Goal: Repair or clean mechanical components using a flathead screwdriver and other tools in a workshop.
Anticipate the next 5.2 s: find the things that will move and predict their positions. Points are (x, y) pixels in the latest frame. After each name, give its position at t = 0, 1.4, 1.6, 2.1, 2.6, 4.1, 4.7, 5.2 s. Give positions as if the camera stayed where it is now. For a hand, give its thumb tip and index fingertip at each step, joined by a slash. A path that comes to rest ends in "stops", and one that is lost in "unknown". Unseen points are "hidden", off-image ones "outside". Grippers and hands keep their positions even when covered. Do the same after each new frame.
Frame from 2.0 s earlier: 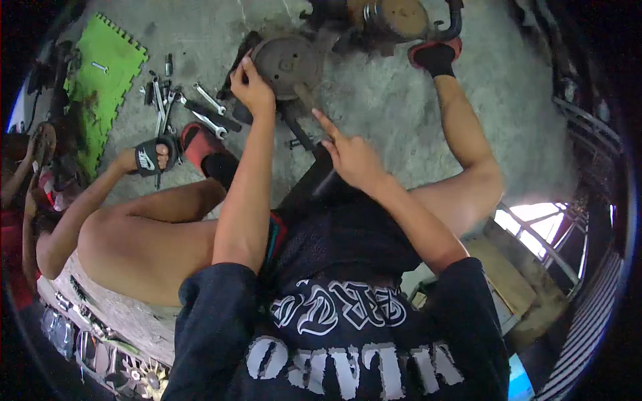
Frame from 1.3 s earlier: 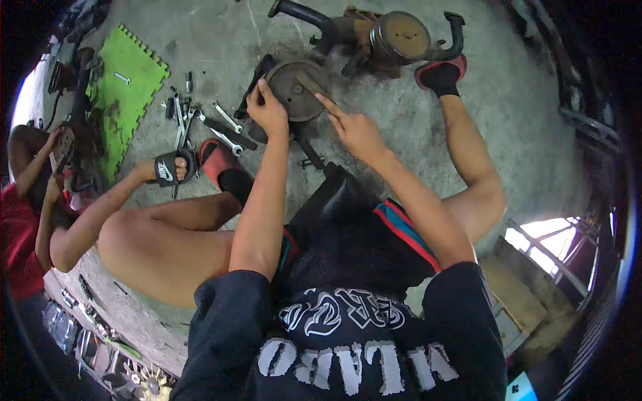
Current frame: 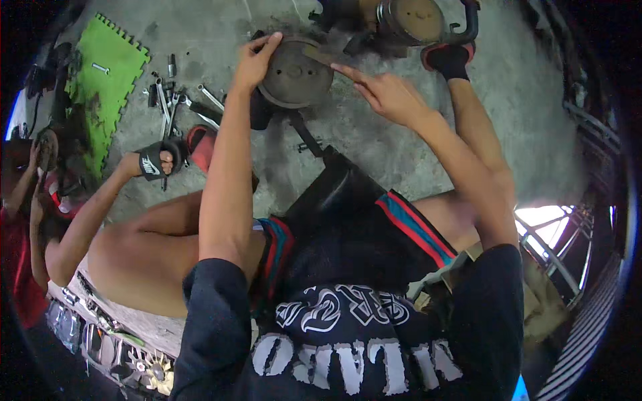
flat rusty metal scraper blade: (331, 62) (334, 87) (327, 92) (330, 101) (331, 95) (330, 91) (300, 95) (283, 99)
left hand: (282, 31)/(280, 38) (283, 34)/(279, 40) (279, 36)/(275, 42) (281, 34)/(276, 41) (283, 33)/(273, 34) (275, 32)/(269, 30) (263, 33)/(268, 32) (262, 39)/(275, 45)
right hand: (360, 94)/(341, 69) (352, 120)/(342, 92) (346, 121)/(337, 91) (349, 127)/(339, 99) (344, 127)/(335, 99) (356, 110)/(332, 93) (325, 124)/(313, 94) (296, 136)/(290, 102)

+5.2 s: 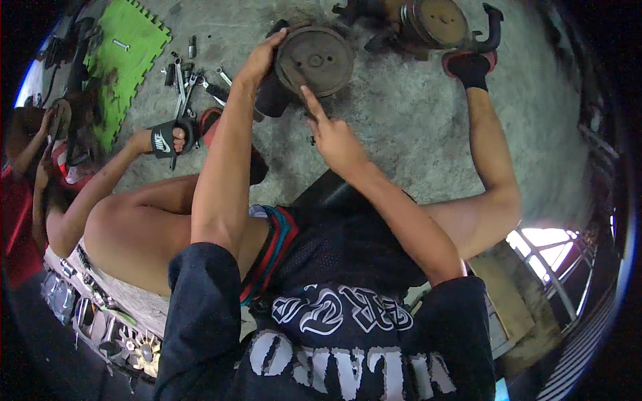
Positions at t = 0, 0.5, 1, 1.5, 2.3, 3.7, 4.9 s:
flat rusty metal scraper blade: (302, 87) (315, 92) (383, 87) (328, 82) (366, 71) (338, 93) (303, 90)
left hand: (287, 27)/(299, 35) (275, 37)/(286, 34) (261, 34)/(267, 31) (297, 22)/(296, 32) (306, 18)/(295, 32) (310, 21)/(306, 28) (257, 47)/(269, 49)
right hand: (312, 126)/(309, 92) (334, 126)/(325, 93) (403, 106)/(400, 101) (361, 92)/(365, 84) (386, 60)/(404, 55) (361, 98)/(384, 107) (333, 102)/(350, 116)

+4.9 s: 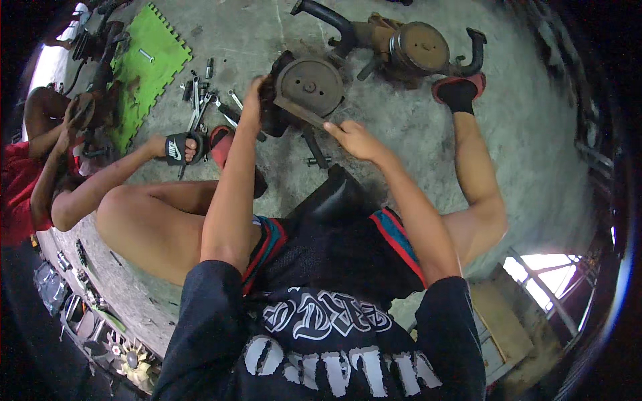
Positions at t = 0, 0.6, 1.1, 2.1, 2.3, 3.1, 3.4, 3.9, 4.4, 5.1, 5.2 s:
flat rusty metal scraper blade: (304, 114) (330, 122) (360, 121) (360, 124) (312, 121) (377, 119) (365, 109) (335, 99) (344, 121) (322, 108) (316, 98)
engine pump with gray round pulley: (309, 88) (315, 87) (323, 89) (322, 90) (316, 88) (321, 90) (322, 93) (322, 90) (325, 91) (327, 90) (322, 91)
left hand: (268, 74)/(279, 77) (286, 62)/(291, 63) (289, 66)/(293, 62) (284, 65)/(292, 60) (284, 65)/(282, 67) (261, 94)/(270, 88) (281, 91)/(283, 83) (281, 84)/(290, 74) (279, 82)/(292, 73) (283, 88)/(287, 79) (280, 89)/(285, 79)
right hand: (329, 125)/(345, 139) (348, 137)/(358, 151) (380, 134)/(385, 137) (373, 134)/(385, 149) (336, 136)/(351, 151) (388, 146)/(393, 132) (380, 143)/(380, 114) (352, 134)/(348, 105) (360, 153)/(355, 123) (333, 143)/(327, 113) (334, 134)/(327, 106)

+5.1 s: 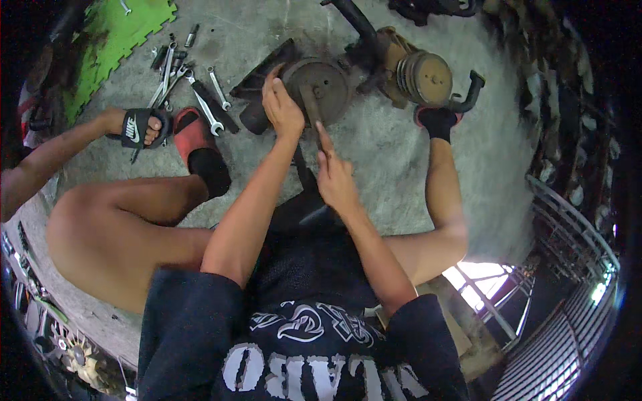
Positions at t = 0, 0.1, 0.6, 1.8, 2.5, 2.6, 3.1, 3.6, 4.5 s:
flat rusty metal scraper blade: (314, 113) (307, 100) (318, 106) (356, 125) (353, 119) (351, 117) (349, 120) stops
left hand: (273, 80)/(276, 69) (270, 80)/(274, 69) (273, 75)/(273, 67) (295, 74)/(292, 65) stops
right hand: (317, 153)/(321, 122) (319, 143)/(318, 112) (335, 144)/(328, 120) (353, 143)/(363, 137) (351, 145)/(362, 139) (350, 144)/(361, 139) (347, 145)/(356, 136) (345, 144)/(355, 131) (348, 147)/(351, 135)

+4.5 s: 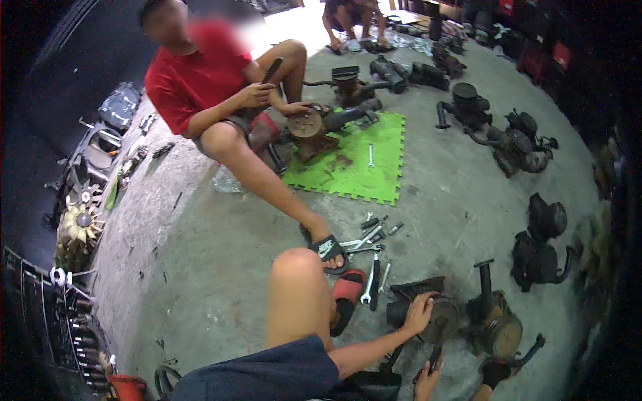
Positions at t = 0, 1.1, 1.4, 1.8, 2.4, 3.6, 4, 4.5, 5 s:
flat rusty metal scraper blade: (438, 347) (436, 321) (426, 337) (441, 315) (454, 326) (453, 307) (435, 354) (442, 331) (430, 348)
engine pump with gray round pulley: (436, 320) (429, 309) (430, 313) (431, 312) (431, 313) (432, 315) (430, 311) (433, 316) (434, 316)
left hand: (431, 296)/(435, 290) (419, 287)/(423, 283) (424, 289)/(424, 282) (426, 285)/(430, 282) (447, 282)/(442, 287) (449, 280)/(446, 289) (446, 277)/(439, 281) (430, 291)/(433, 289) (437, 285)/(438, 288)
right hand: (428, 360)/(434, 355) (418, 344)/(437, 327) (409, 360)/(428, 345) (442, 339)/(450, 324) (462, 339)/(465, 343) (470, 316)/(478, 314) (434, 373)/(431, 377) (441, 350)/(438, 356) (430, 365)/(424, 370)

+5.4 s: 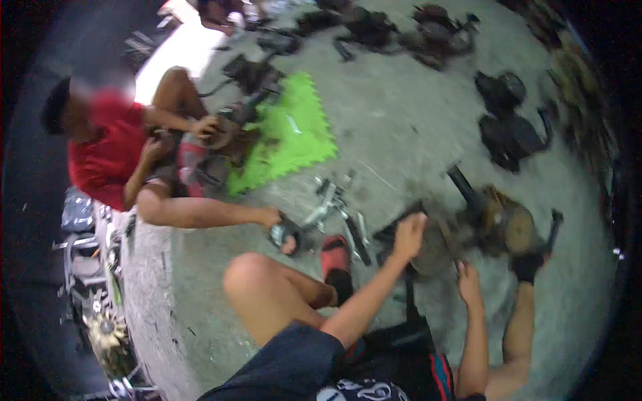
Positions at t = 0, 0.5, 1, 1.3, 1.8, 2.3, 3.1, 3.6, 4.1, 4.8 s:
flat rusty metal scraper blade: (453, 248) (446, 272) (444, 269) (442, 267) (440, 264) (442, 261) (438, 269) (439, 235) stops
engine pump with gray round pulley: (429, 248) (429, 245) (428, 244) (427, 246) (424, 244) (424, 242) (418, 242) stops
left hand: (422, 215)/(420, 221) (431, 208)/(423, 223) (423, 205)/(421, 217) (422, 206)/(416, 218) (418, 205)/(412, 217) (412, 211)/(413, 214) (397, 231)/(398, 222) (403, 222)/(403, 217) (391, 202)/(397, 201) (426, 205)/(422, 206)
right hand: (458, 264)/(458, 263) (450, 292)/(449, 300) (447, 287)/(445, 296) (445, 287)/(444, 296) (444, 287)/(444, 293) (445, 284)/(442, 292) (446, 284)/(446, 290) (456, 251)/(461, 253) (452, 255)/(456, 260) (452, 250)/(458, 254)

